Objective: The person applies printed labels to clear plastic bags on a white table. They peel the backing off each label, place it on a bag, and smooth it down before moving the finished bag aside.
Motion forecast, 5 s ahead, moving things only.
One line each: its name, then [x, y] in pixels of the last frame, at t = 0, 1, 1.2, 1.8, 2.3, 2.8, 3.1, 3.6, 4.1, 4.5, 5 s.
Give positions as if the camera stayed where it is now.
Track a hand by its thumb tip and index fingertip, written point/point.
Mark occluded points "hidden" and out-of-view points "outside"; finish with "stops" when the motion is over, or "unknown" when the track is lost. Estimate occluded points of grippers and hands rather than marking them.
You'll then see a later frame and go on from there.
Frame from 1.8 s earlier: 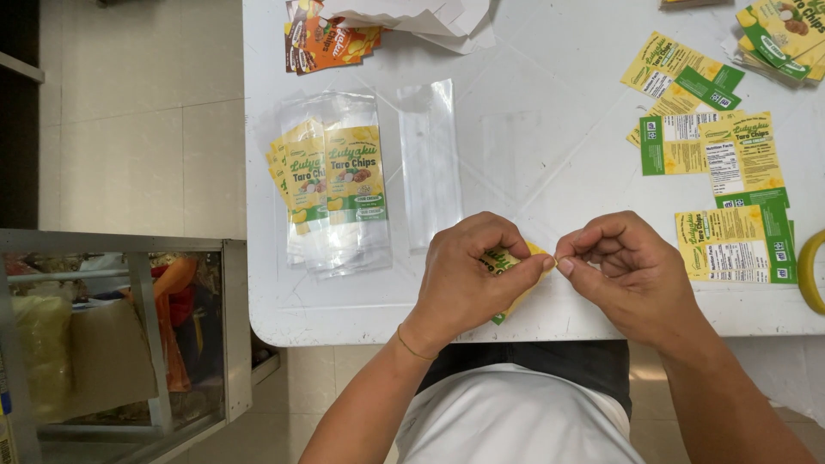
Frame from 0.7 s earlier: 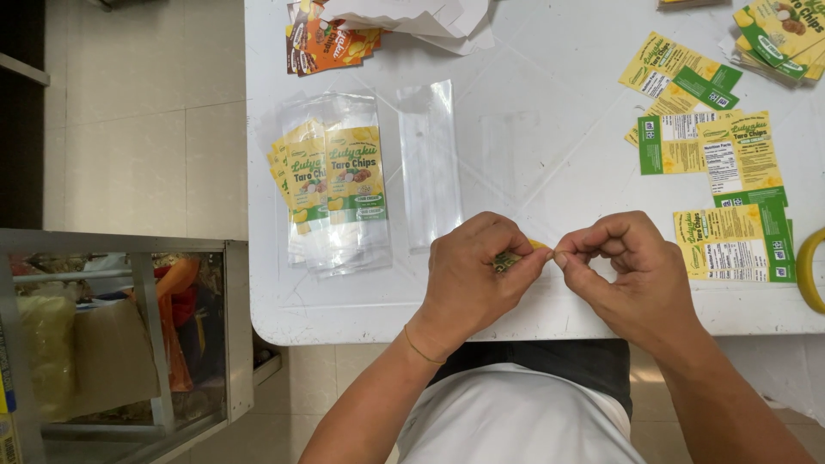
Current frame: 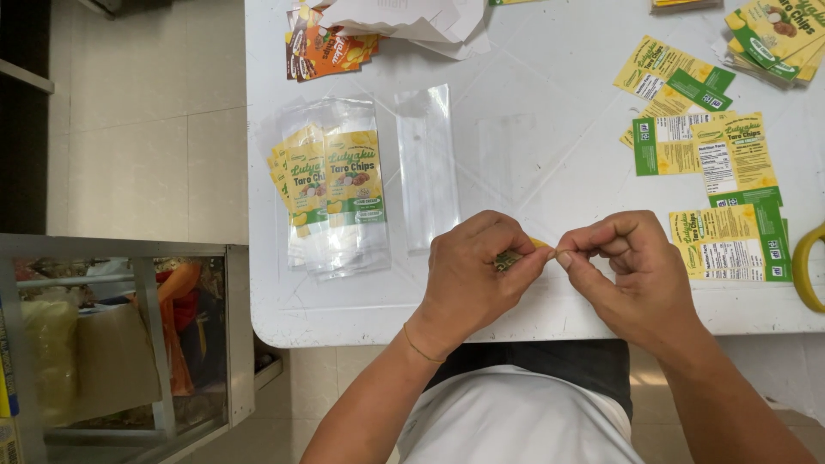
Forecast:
yellow-green Taro Chips label: [518, 256] [529, 221] [529, 212] [553, 211] [543, 273] [535, 257] [520, 218] [514, 200] [514, 197] [514, 193] [514, 187]
left hand: [545, 247]/[524, 260] [546, 238]/[536, 223] [560, 254]/[559, 247] [556, 247]/[560, 246] [532, 245]/[534, 248] [530, 233]/[522, 224] [511, 223]/[497, 176] [500, 205]/[491, 187] [505, 207]/[497, 196] [502, 204]/[499, 200] [507, 211]/[501, 198]
right hand: [565, 261]/[593, 244] [582, 249]/[626, 227] [580, 249]/[626, 229] [577, 248]/[579, 247] [563, 252]/[545, 235] [537, 250]/[531, 251] [529, 220]/[546, 225] [537, 209]/[558, 205] [534, 237]/[562, 208] [539, 211]/[560, 208] [542, 203]/[564, 203]

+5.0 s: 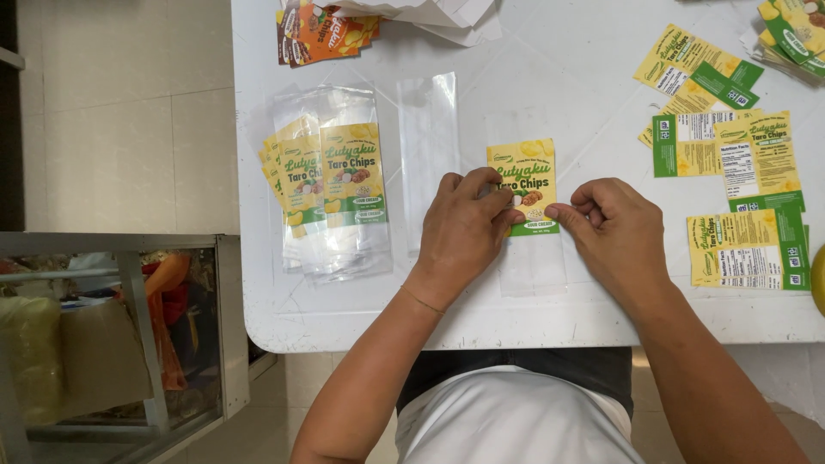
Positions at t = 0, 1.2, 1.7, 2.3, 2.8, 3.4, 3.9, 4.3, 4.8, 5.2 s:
right hand: [553, 206]/[576, 206] [553, 209]/[577, 207] [553, 208]/[578, 206] [554, 208]/[578, 207] [551, 214]/[576, 213] [551, 215]/[576, 212] [549, 215]/[576, 213] [550, 215]/[575, 212] [546, 188]/[570, 188] [545, 143]/[573, 140]

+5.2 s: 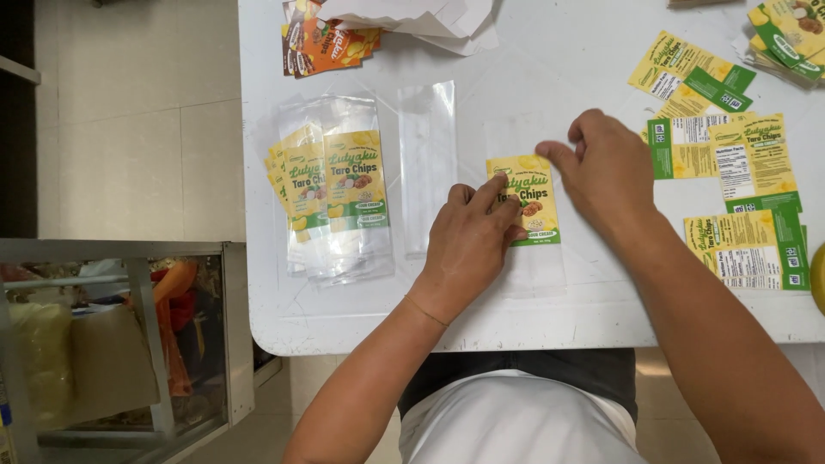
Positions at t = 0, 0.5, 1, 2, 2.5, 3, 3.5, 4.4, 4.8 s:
yellow-green Taro Chips label: [522, 200] [527, 202] [526, 191] [537, 241] [534, 242] [542, 291] [317, 200] stops
clear plastic bag: [523, 209] [523, 209] [523, 209] [538, 247] [536, 248] [545, 301] [319, 207] stops
clear plastic bag: [428, 168] [428, 168] [428, 168] [428, 168] [428, 168] [428, 168] [433, 172] [517, 244] [548, 205]
white label backing paper: hidden hidden [530, 229] outside outside stops
left hand: [520, 227]/[512, 205] [479, 213]/[486, 162] [492, 247]/[485, 174] [357, 51]/[344, 22] [500, 263]/[496, 233] [521, 372]/[535, 354] [297, 277]/[315, 259] [405, 281]/[430, 261] [549, 308]/[541, 269]
right hand: [543, 147]/[570, 144] [542, 171]/[533, 168] [539, 184]/[535, 170] [513, 362]/[527, 284] [523, 363]/[527, 286] [613, 282]/[596, 262] [437, 272]/[442, 212] [576, 312]/[547, 292] [594, 257]/[613, 202]

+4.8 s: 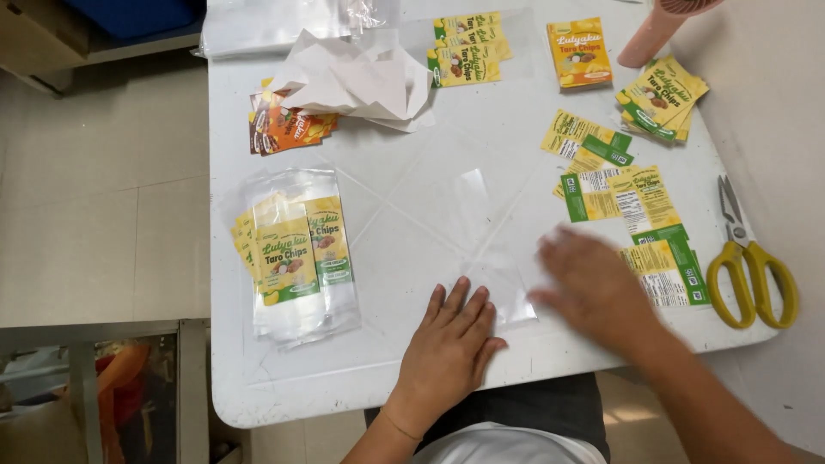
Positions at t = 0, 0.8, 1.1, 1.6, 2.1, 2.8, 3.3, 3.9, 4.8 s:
yellow-green Taro Chips label: [660, 98] [663, 100] [562, 194] [446, 277] [483, 307] [467, 323] [469, 319] [473, 304] [471, 304]
clear plastic bag: [490, 247] [487, 246] [475, 259] stops
left hand: [503, 340]/[493, 305] [500, 335]/[492, 312] [459, 290]/[451, 262] [426, 293]/[432, 276] [474, 313]/[471, 299] [500, 302]/[472, 309] [500, 301]/[474, 310] stops
right hand: [537, 291]/[545, 242] [669, 140]/[665, 131] [596, 219]/[593, 198] [497, 313]/[504, 276] [521, 296]/[521, 265] [516, 306]/[528, 287] [518, 309]/[531, 292] [518, 306]/[531, 292] [519, 307]/[538, 292]

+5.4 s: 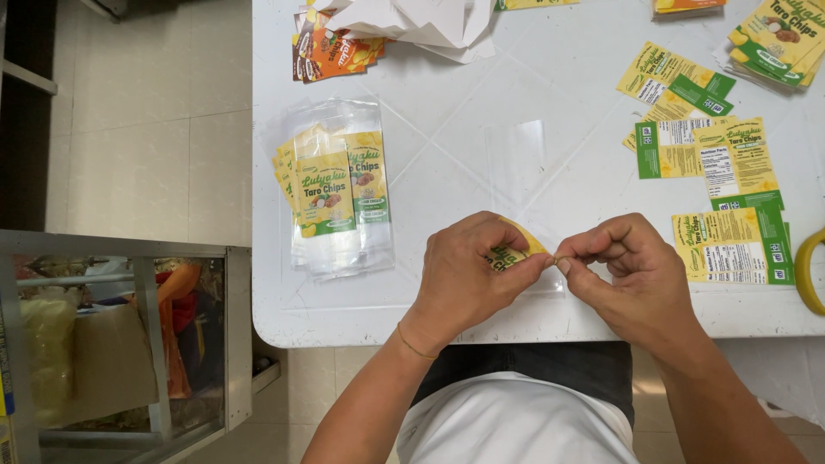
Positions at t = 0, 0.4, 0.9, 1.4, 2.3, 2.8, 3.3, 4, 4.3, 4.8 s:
yellow-green Taro Chips label: [514, 253] [515, 255] [515, 255] [520, 250] [493, 303] [503, 289] [510, 289] [502, 256] stops
left hand: [547, 256]/[518, 257] [547, 261]/[519, 260] [548, 263]/[520, 262] [546, 257]/[526, 247] [505, 303]/[476, 246] [507, 285]/[468, 282] [506, 287]/[522, 285] [501, 258]/[503, 259] [535, 257]/[501, 264] [540, 263]/[505, 272]
right hand: [563, 267]/[590, 254] [561, 272]/[579, 255] [563, 273]/[588, 258] [569, 271]/[603, 248] [550, 267]/[548, 246] [548, 274]/[541, 257] [548, 279]/[551, 257] [561, 262]/[574, 236] [551, 264]/[567, 240] [553, 268]/[576, 246]

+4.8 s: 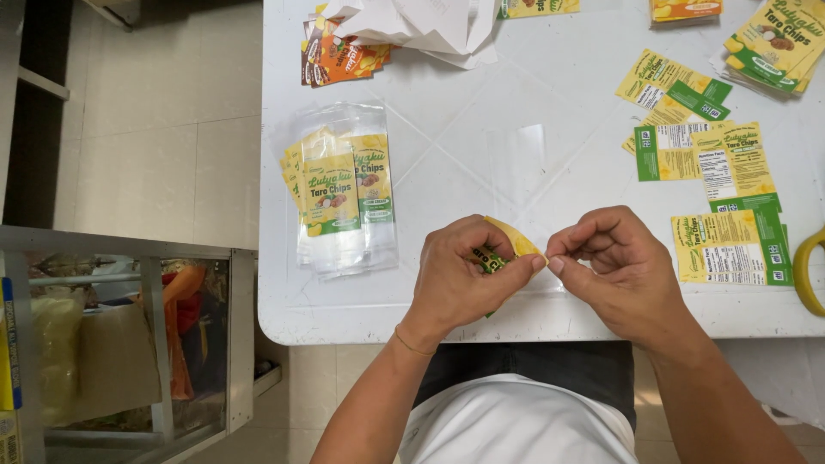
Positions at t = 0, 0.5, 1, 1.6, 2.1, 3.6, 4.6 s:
yellow-green Taro Chips label: [503, 254] [503, 253] [504, 253] [514, 250] [522, 224] [524, 257] [521, 207]
left hand: [540, 258]/[506, 266] [536, 259]/[500, 267] [536, 256]/[499, 266] [545, 252]/[518, 247] [544, 261]/[547, 258] [517, 252]/[520, 253] [514, 212]/[484, 198]
right hand: [553, 264]/[575, 243] [553, 267]/[574, 246] [552, 267]/[575, 246] [560, 263]/[581, 242] [566, 258]/[592, 234] [533, 304]/[518, 256] [534, 219]/[550, 217]

